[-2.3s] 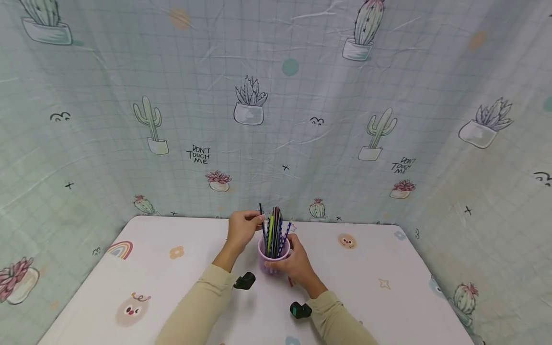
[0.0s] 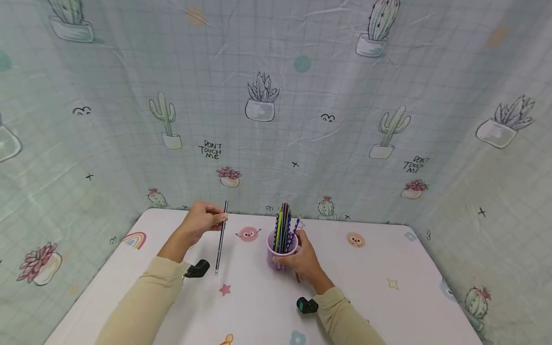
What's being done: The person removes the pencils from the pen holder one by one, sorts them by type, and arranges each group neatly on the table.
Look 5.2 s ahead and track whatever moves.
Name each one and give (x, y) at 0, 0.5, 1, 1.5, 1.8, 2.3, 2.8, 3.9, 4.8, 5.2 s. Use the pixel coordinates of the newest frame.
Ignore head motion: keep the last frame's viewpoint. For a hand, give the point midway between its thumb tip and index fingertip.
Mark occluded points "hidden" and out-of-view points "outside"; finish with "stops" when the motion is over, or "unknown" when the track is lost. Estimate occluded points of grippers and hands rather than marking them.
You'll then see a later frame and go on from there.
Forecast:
dark striped pencil with white eraser: (222, 238) (205, 251) (194, 261) (185, 267) (183, 271) (183, 274) (181, 275) (178, 278) stops
left hand: (225, 216) (209, 230) (199, 241) (193, 249) (191, 251) (191, 255) (189, 257) (201, 245) (231, 239) (250, 240)

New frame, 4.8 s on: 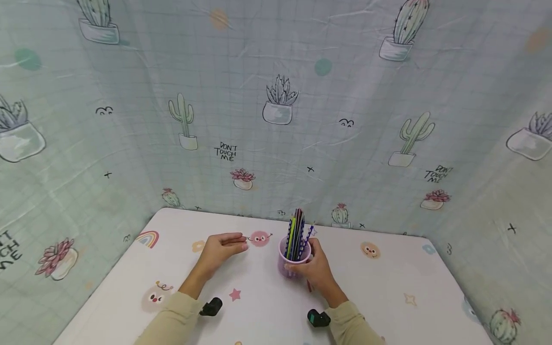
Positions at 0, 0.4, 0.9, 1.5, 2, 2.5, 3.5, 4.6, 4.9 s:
blue dotted pencil: (305, 244) (305, 244) (305, 244) (305, 244) (305, 244) (305, 244) (300, 238) (325, 222) (331, 233)
left hand: (243, 242) (262, 245) (279, 248) (289, 248) stops
right hand: (293, 255) (292, 253) (292, 254) (293, 253) (295, 253) (309, 243) (300, 228) (328, 203) (333, 211)

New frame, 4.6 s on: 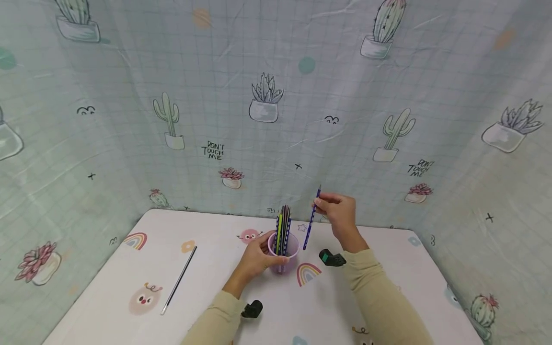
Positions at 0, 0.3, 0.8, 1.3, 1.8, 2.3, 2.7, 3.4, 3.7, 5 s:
blue dotted pencil: (312, 218) (319, 228) (327, 245) (328, 259) (327, 268) (325, 273) (324, 274) (324, 276) (323, 276) (320, 268)
right hand: (315, 199) (320, 207) (325, 222) (325, 237) (324, 246) (323, 253) (322, 256) (323, 259) (323, 261) (319, 252)

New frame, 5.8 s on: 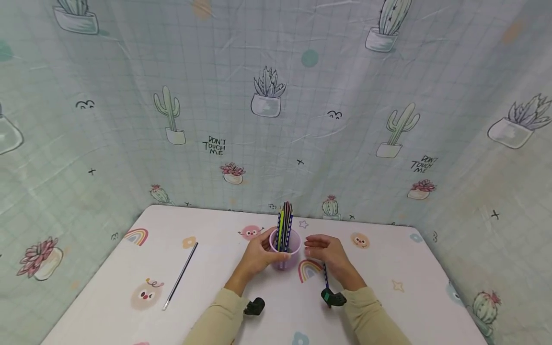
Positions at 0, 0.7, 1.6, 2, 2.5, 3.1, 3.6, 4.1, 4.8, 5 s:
left hand: (283, 241) (284, 241) (285, 242) (286, 242) (283, 238) (278, 224) (280, 214) (281, 210) (285, 208) (286, 205)
right hand: (304, 246) (289, 248) (283, 246) stops

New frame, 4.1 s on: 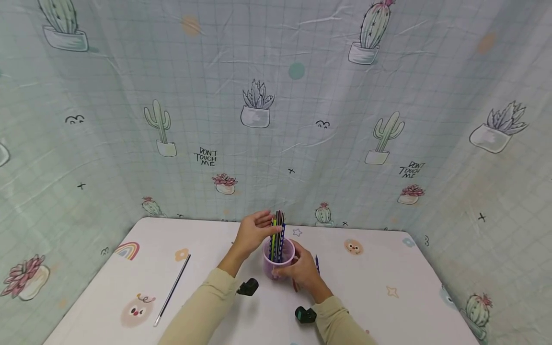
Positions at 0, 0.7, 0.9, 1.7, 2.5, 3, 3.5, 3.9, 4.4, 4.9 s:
dark blue pencil with white eraser: hidden (278, 235) (278, 233) (271, 220) (231, 241) (203, 258) (186, 271) (181, 279) (177, 282) (176, 283)
left hand: (273, 218) (277, 216) (277, 213) (262, 195) (232, 213) (208, 227) (194, 245) (190, 251) (185, 255) (185, 257)

